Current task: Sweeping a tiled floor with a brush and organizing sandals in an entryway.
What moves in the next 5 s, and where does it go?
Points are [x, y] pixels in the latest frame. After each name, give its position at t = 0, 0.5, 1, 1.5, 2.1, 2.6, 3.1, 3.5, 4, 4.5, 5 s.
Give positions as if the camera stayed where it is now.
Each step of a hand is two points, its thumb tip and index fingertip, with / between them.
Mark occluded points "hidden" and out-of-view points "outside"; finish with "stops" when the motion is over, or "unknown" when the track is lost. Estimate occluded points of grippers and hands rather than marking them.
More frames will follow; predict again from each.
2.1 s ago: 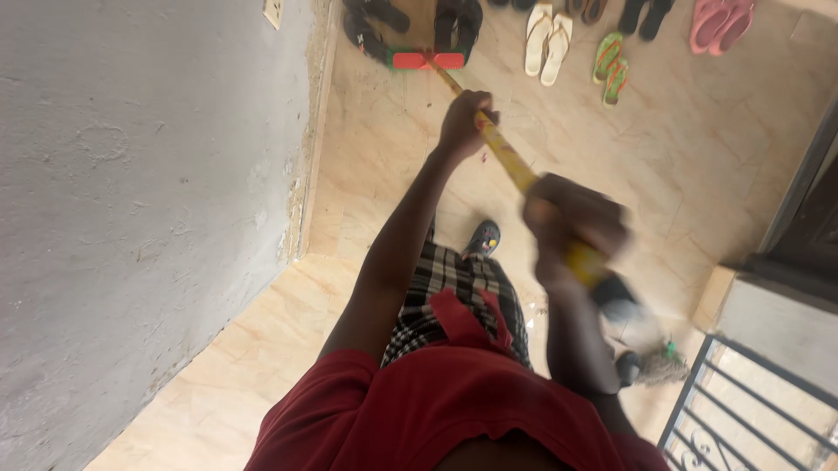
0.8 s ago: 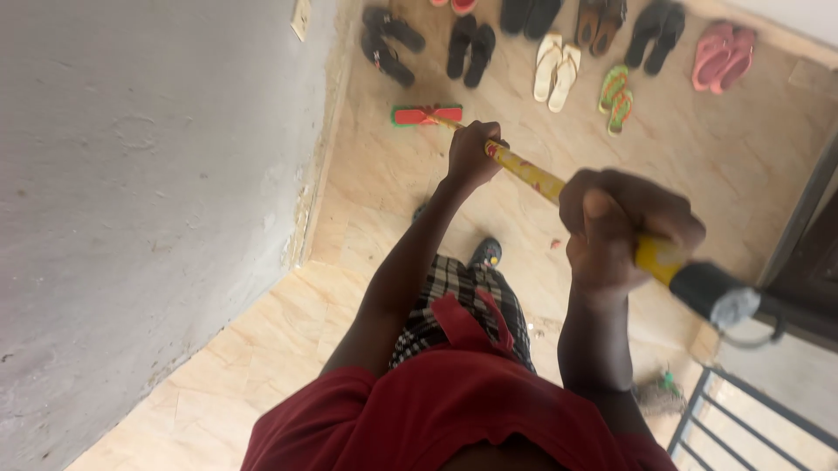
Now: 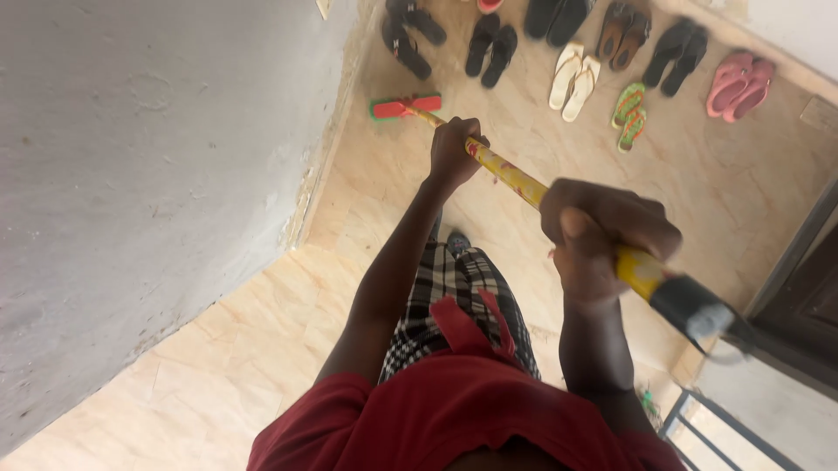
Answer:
broom with yellow handle and red-green head: [479, 152] [467, 147] [480, 161] [432, 114] [380, 33] [396, 92] [417, 23] [419, 21] [436, 90] [503, 174] [469, 146]
left hand: [485, 138]/[472, 142] [464, 127]/[454, 136] [464, 133]/[457, 141] [437, 97]/[427, 106] [400, 24]/[389, 40] [401, 95]/[397, 100] [429, 21]/[418, 30] [424, 26]/[423, 26] [442, 79]/[431, 87] [498, 169]/[493, 164] [461, 139]/[460, 134]
right hand: [572, 209]/[593, 238] [502, 241]/[536, 245] [579, 264]/[626, 261] [489, 140]/[548, 125] outside outside outside outside [557, 67]/[548, 74] [644, 211]/[666, 212] [543, 198]/[561, 230]

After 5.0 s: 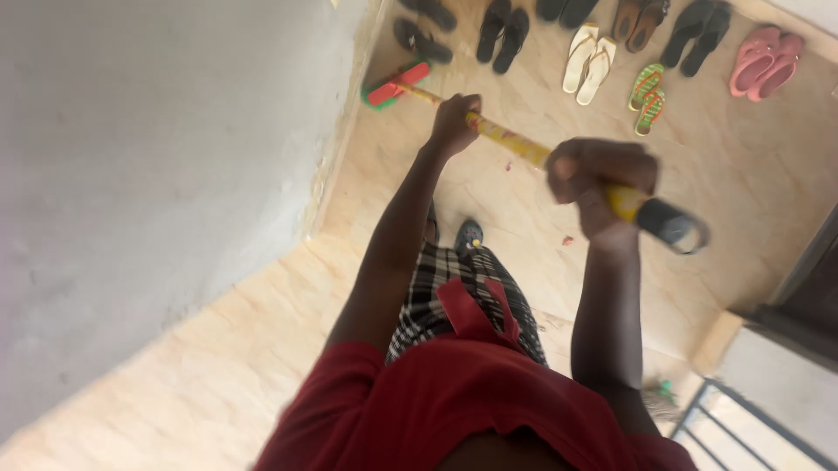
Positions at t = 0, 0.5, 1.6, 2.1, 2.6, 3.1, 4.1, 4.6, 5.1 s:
broom with yellow handle and red-green head: [484, 127] [554, 174] [575, 193] [643, 221] [649, 219] [536, 172] [321, 244] [235, 245] [197, 258]
left hand: [476, 127]/[475, 122] [539, 169]/[536, 163] [554, 181]/[558, 176] [626, 213]/[624, 210] [617, 210]/[614, 205] [530, 169]/[516, 174] [318, 235]/[321, 214] [276, 234]/[270, 242] [216, 250]/[202, 247]
right hand: [559, 157]/[577, 190] [748, 265]/[753, 264] [724, 319]/[754, 334] [806, 322]/[820, 343] outside [683, 236]/[687, 220] [268, 445]/[261, 418] [26, 392]/[44, 375] outside

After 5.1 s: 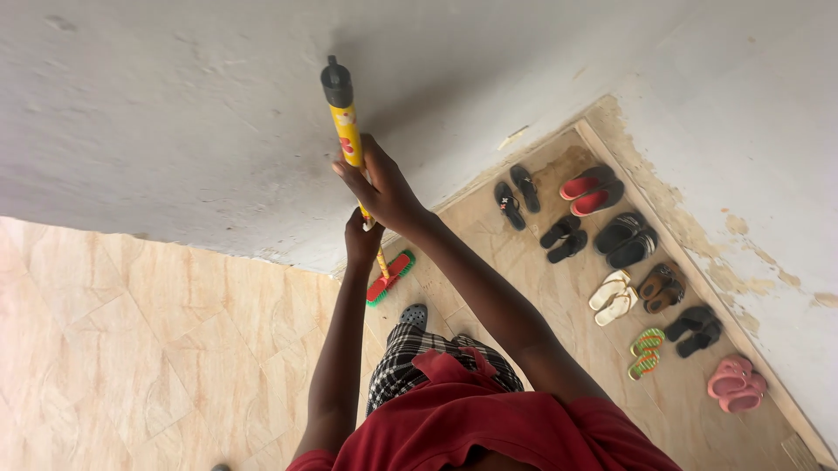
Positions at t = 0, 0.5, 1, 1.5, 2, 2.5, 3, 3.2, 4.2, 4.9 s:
broom with yellow handle and red-green head: [365, 213] [354, 189] [343, 199] [347, 205] [347, 205] [347, 205] [347, 205] [347, 205] [347, 205] hidden
left hand: [386, 218]/[375, 209] [369, 209]/[362, 198] [357, 212]/[340, 200] [363, 243]/[334, 235] [439, 238]/[427, 224] [610, 261]/[608, 248] [752, 259]/[750, 251] [762, 247]/[760, 240] [639, 226]/[638, 219] [581, 237]/[582, 231]
right hand: [337, 167]/[342, 156] [324, 183]/[339, 167] [337, 196]/[348, 164] [377, 212]/[379, 192] [470, 232]/[472, 216] [630, 269]/[635, 260] [783, 283]/[789, 278] [809, 273]/[813, 270] [660, 244]/[656, 244] [583, 241]/[585, 239]

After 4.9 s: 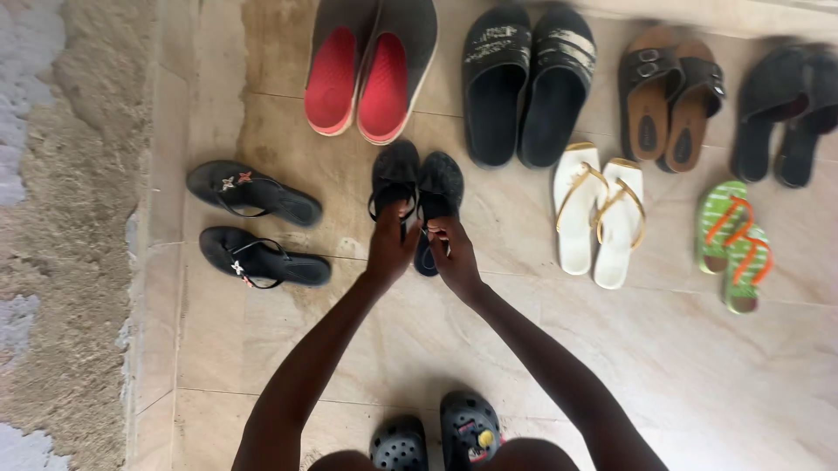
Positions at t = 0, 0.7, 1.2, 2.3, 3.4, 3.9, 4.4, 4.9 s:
black flip-flop with bow, left foot: [394, 191] [390, 197] [423, 211] [425, 209] [432, 221] stops
black flip-flop with bow, right foot: [440, 203] [431, 204] [460, 213] [471, 219] stops
left hand: [418, 224]/[408, 206] [411, 200]/[407, 206] [438, 219]/[435, 209] [439, 222]/[434, 201] [405, 215]/[397, 196] [310, 243]/[293, 222] [168, 296]/[142, 284] [184, 301]/[160, 297]
right hand: [429, 237]/[428, 228] [414, 219]/[415, 213] [445, 222]/[451, 224] [454, 227]/[461, 230] [432, 222]/[433, 212] [330, 240]/[333, 228] [203, 278]/[199, 265] [209, 279]/[196, 274]

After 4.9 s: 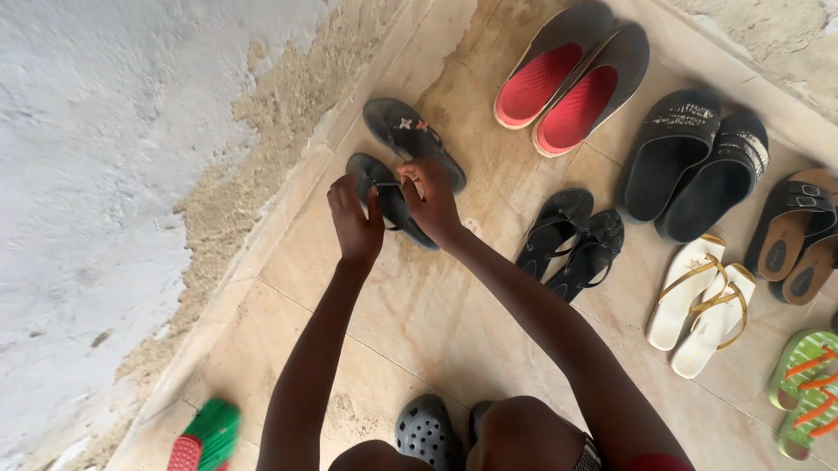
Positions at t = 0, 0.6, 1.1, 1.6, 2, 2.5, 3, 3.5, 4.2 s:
black flip-flop with flower ornaments: [390, 200] [392, 201] [393, 203] [389, 190] [393, 183] stops
left hand: [371, 188]/[354, 173] [392, 192]/[364, 169] [384, 197]/[364, 181] [375, 187]/[355, 166] [377, 195]/[358, 180] [330, 230]/[292, 193] unknown
right hand: [405, 180]/[401, 170] [411, 194]/[403, 177] [406, 194]/[400, 177] [414, 177]/[409, 166] [411, 196]/[407, 181] [377, 221]/[358, 179] unknown

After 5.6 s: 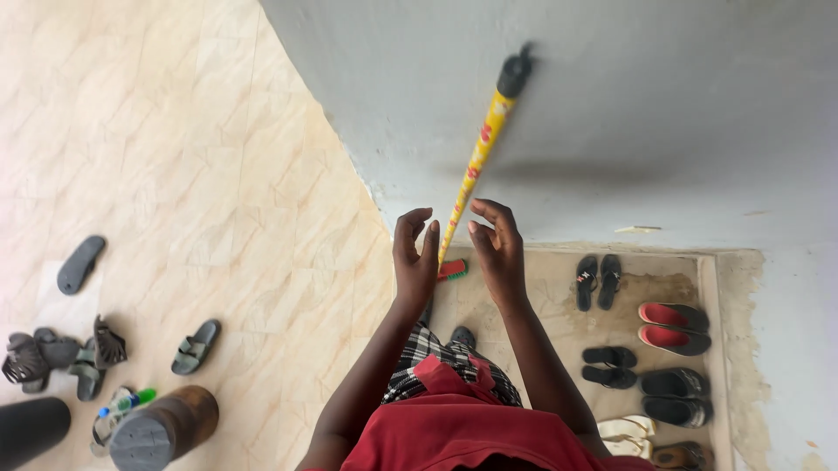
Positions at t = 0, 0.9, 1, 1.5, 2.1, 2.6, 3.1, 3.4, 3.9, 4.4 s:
broom with yellow handle and red-green head: [470, 179] [486, 191] [487, 210] [510, 235] [531, 288] [601, 401] outside outside outside outside
left hand: [433, 224]/[427, 212] [490, 205]/[487, 193] [493, 220]/[493, 210] [507, 246]/[500, 252] [521, 292]/[512, 297] [579, 391]/[572, 389] [604, 470]/[596, 445] outside/[627, 458] outside outside
right hand: [471, 227]/[475, 204] [483, 174]/[493, 154] [488, 183]/[498, 169] [526, 202]/[537, 219] [576, 273]/[578, 304] outside outside outside outside outside

